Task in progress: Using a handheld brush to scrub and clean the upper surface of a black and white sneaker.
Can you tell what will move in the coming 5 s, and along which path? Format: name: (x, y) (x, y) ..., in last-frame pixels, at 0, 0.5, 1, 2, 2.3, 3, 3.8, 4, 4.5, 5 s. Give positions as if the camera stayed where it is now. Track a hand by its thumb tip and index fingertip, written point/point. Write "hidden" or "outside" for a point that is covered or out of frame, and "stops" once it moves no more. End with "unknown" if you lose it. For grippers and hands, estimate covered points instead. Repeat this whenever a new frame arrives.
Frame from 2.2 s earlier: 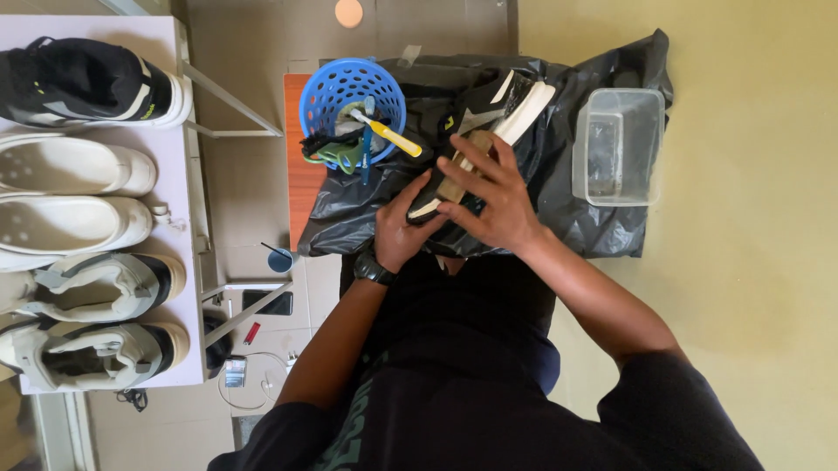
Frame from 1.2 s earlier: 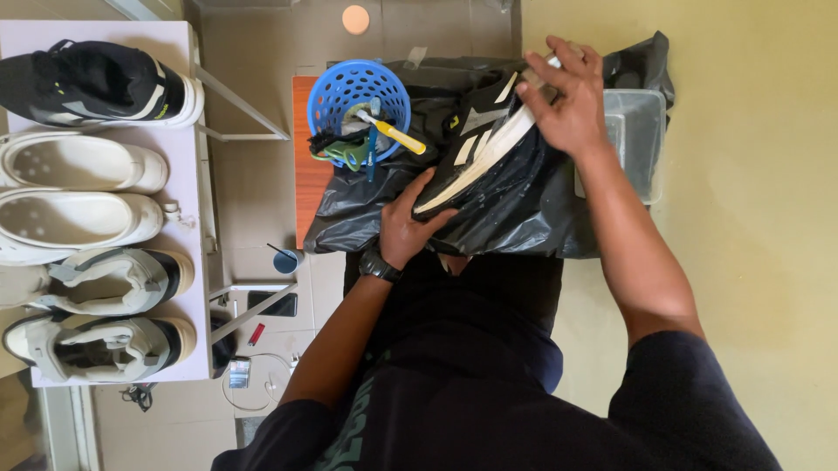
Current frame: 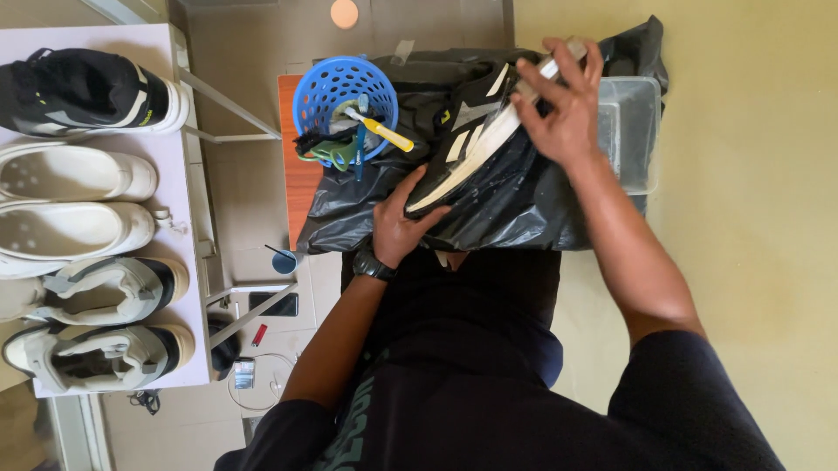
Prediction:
handheld scrub brush: (549, 71) (496, 141) (462, 175) (504, 111) (443, 176) (521, 82) (468, 143) (525, 88) (531, 85) (462, 171)
right hand: (514, 91)/(515, 65) (463, 162)/(468, 137) (429, 201)/(434, 173) (469, 141)/(469, 112) (411, 212)/(407, 182) (477, 104)/(485, 71) (435, 175)/(433, 142) (485, 114)/(489, 83) (492, 109)/(497, 82) (433, 205)/(432, 174)

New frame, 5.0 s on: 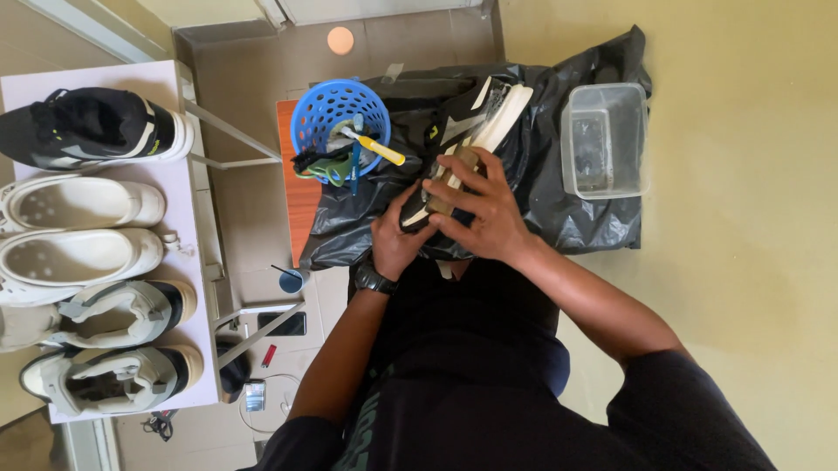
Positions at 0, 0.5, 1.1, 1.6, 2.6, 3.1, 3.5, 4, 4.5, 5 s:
handheld scrub brush: (450, 181) (525, 66) (481, 132) (471, 154) (478, 153) (470, 156) (527, 76) (507, 107) (466, 171) (525, 101)
right hand: (425, 214)/(422, 185) (493, 92)/(495, 62) (449, 157)/(450, 133) (440, 185)/(438, 160) (447, 180)/(450, 152) (439, 186)/(440, 158) (501, 81)/(501, 59) (476, 132)/(472, 112) (434, 209)/(436, 173) (503, 118)/(503, 86)

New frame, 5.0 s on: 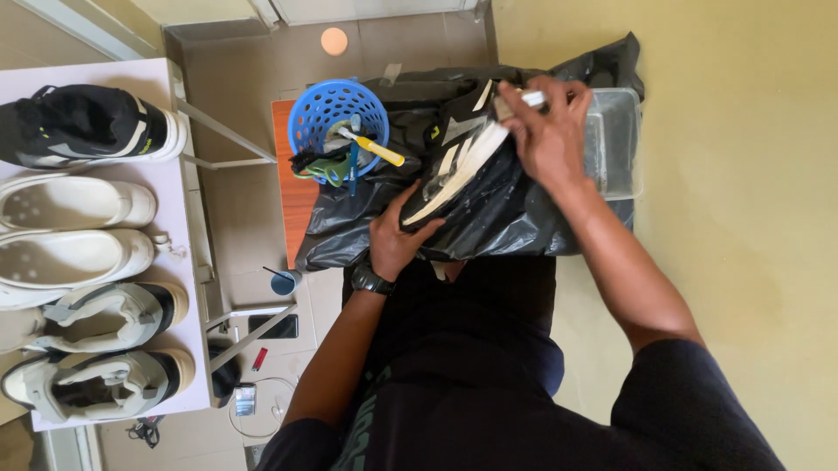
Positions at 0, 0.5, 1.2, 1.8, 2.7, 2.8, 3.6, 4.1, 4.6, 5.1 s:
handheld scrub brush: (522, 102) (518, 116) (480, 164) (534, 81) (510, 115) (521, 94) (464, 182) (492, 136) (521, 70) (492, 137)
right hand: (501, 119)/(501, 86) (512, 138)/(505, 107) (473, 182)/(468, 146) (538, 94)/(533, 61) (503, 134)/(503, 107) (514, 111)/(512, 82) (467, 201)/(457, 178) (488, 149)/(484, 125) (519, 85)/(513, 58) (499, 156)/(483, 129)

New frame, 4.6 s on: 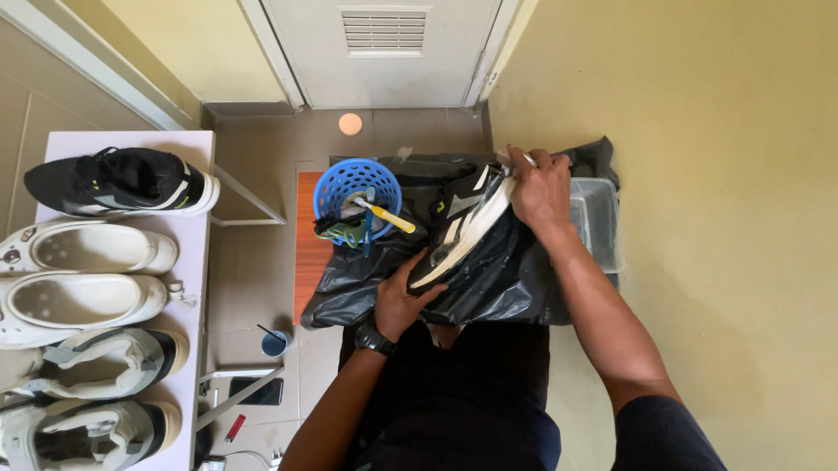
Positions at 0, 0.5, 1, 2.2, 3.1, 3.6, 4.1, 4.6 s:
handheld scrub brush: (519, 161) (495, 213) (451, 265) (524, 170) (506, 207) (529, 167) (498, 209) (507, 204)
right hand: (517, 172)/(512, 151) (500, 229)/(487, 206) (453, 280)/(447, 261) (534, 181)/(518, 157) (504, 218)/(497, 200) (536, 176)/(523, 154) (502, 222)/(494, 205) (504, 218)/(500, 200)

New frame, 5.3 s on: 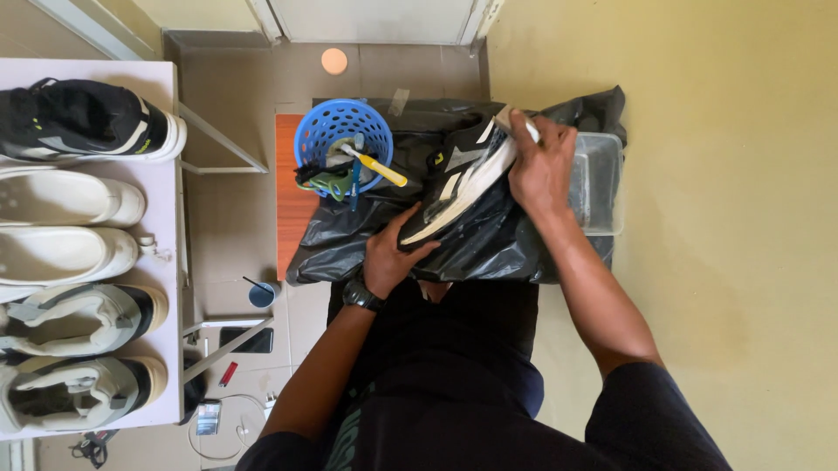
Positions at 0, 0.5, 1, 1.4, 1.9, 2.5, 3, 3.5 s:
handheld scrub brush: (519, 126) (480, 185) (496, 168) (527, 122) (485, 177) (512, 155) (530, 126) (477, 203)
right hand: (523, 135)/(514, 116) (484, 198)/(473, 177) (498, 179)/(490, 159) (527, 134)/(520, 113) (485, 192)/(479, 172) (511, 168)/(506, 149) (527, 139)/(524, 116) (484, 219)/(478, 195)

